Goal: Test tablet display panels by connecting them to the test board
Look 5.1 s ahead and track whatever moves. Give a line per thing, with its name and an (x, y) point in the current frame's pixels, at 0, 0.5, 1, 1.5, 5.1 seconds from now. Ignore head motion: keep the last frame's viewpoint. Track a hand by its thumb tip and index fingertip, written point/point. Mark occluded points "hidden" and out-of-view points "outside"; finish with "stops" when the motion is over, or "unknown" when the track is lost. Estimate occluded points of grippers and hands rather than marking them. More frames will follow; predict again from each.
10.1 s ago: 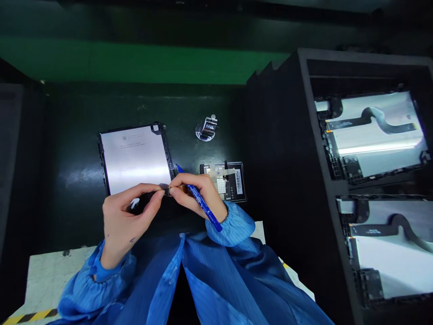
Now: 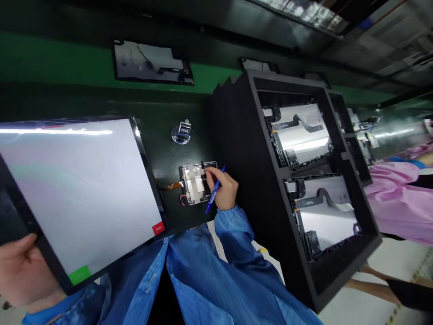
blue pen: (214, 190) (211, 188) (188, 208) (197, 188) (206, 186)
orange flex cable: (172, 186) (172, 186) (176, 182) (182, 177) (178, 161)
right hand: (209, 172)/(203, 169) (202, 171)/(196, 168) (162, 191)/(152, 195) (173, 177)/(170, 161) (178, 168)/(181, 148)

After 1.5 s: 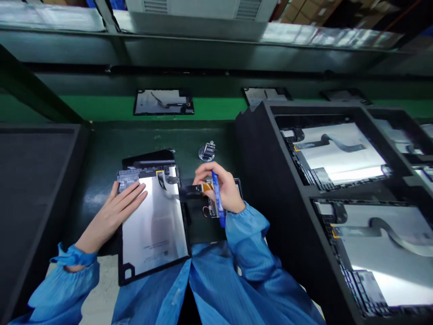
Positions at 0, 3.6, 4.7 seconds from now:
tablet display panel with silver back: (153, 221) (44, 163) (44, 163)
tablet display panel with silver back: hidden (122, 197) (153, 185)
blue pen: (218, 197) (226, 196) (207, 204)
orange flex cable: (206, 187) (204, 173) (183, 188)
left hand: (132, 208)/(148, 194) (117, 231)/(106, 218) (162, 184)/(156, 208)
right hand: (198, 185)/(197, 172) (203, 178)/(206, 162) (179, 189)/(183, 180)

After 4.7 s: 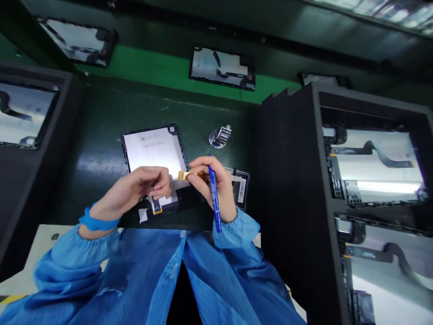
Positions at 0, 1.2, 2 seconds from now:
blue pen: (214, 197) (213, 198) (243, 214)
orange flex cable: (189, 174) (192, 179) (182, 167)
left hand: (165, 166)/(156, 192) (174, 180)/(174, 186) (142, 177)/(132, 155)
right hand: (185, 174)/(190, 165) (181, 182)/(189, 177) (220, 188)/(210, 173)

